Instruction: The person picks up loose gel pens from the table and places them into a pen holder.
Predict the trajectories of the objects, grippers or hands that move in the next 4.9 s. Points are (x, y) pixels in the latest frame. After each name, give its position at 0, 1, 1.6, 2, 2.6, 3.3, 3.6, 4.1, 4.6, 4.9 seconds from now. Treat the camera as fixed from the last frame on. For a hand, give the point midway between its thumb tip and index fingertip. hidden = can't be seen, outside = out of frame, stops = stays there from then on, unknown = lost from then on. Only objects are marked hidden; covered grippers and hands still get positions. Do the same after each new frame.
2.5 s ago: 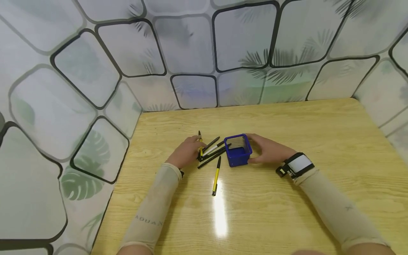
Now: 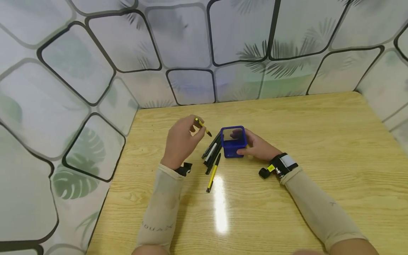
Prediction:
yellow gel pen: (203, 127) (212, 127) (219, 130) (218, 130) (220, 132) (220, 132) (221, 133) (221, 133) (230, 144) (230, 144)
left hand: (205, 126) (213, 126) (218, 129) (219, 130) (220, 133) (220, 133) (220, 133) (220, 133) (211, 118) (214, 124)

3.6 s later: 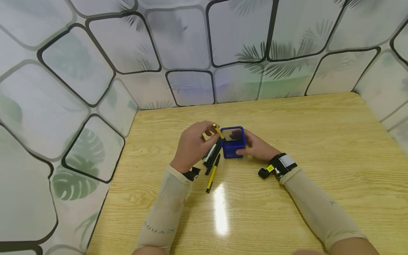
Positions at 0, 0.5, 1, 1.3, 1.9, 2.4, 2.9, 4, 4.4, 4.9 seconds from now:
yellow gel pen: (220, 133) (220, 134) (229, 144) stops
left hand: (219, 133) (219, 133) (210, 118) (213, 124) (208, 148) (206, 153) (205, 156) (209, 157) (209, 157) (205, 144)

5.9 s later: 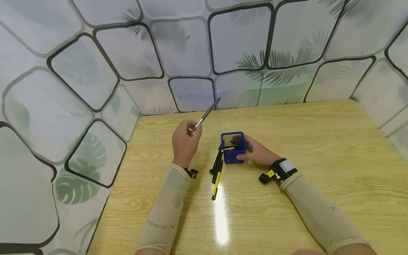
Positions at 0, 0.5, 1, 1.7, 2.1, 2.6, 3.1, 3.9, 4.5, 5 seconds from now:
clear pen with dark green cap: (205, 115) (213, 118) (214, 129) (217, 132) (215, 132) (217, 133) (230, 146) stops
left hand: (199, 125) (203, 127) (208, 131) (210, 129) (210, 129) (212, 129) (200, 118) (213, 150) (211, 165) (211, 165)

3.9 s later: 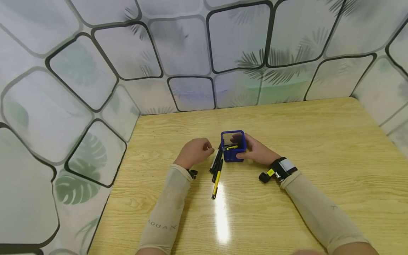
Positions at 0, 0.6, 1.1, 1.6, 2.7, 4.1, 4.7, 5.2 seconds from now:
white pen with black cap: (216, 157) (215, 156) (215, 157) (215, 157) (215, 156) (216, 153) (214, 152) (206, 137)
left hand: (213, 150) (211, 164) (210, 164) (210, 164) (211, 164) (212, 163) (209, 163) (203, 149)

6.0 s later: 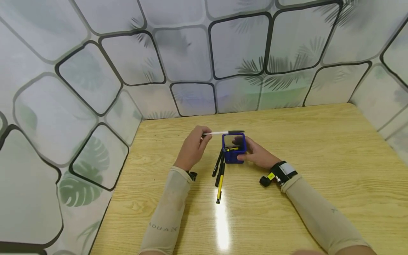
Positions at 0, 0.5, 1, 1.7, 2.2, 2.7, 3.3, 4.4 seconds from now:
white pen with black cap: (222, 132) (221, 140) (221, 141) (221, 141) (220, 140) (229, 146) stops
left hand: (211, 134) (214, 136) (214, 136) (213, 136) (214, 136) (212, 130) (214, 152) (212, 169)

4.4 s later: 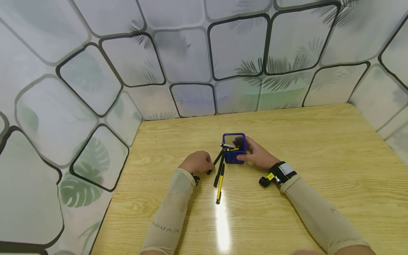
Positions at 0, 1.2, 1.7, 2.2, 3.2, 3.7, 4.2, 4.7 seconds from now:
black gel pen: (216, 160) (211, 132) (203, 125) (202, 121) (220, 139) stops
left hand: (212, 169) (206, 147) (202, 133) (203, 127) (209, 135) stops

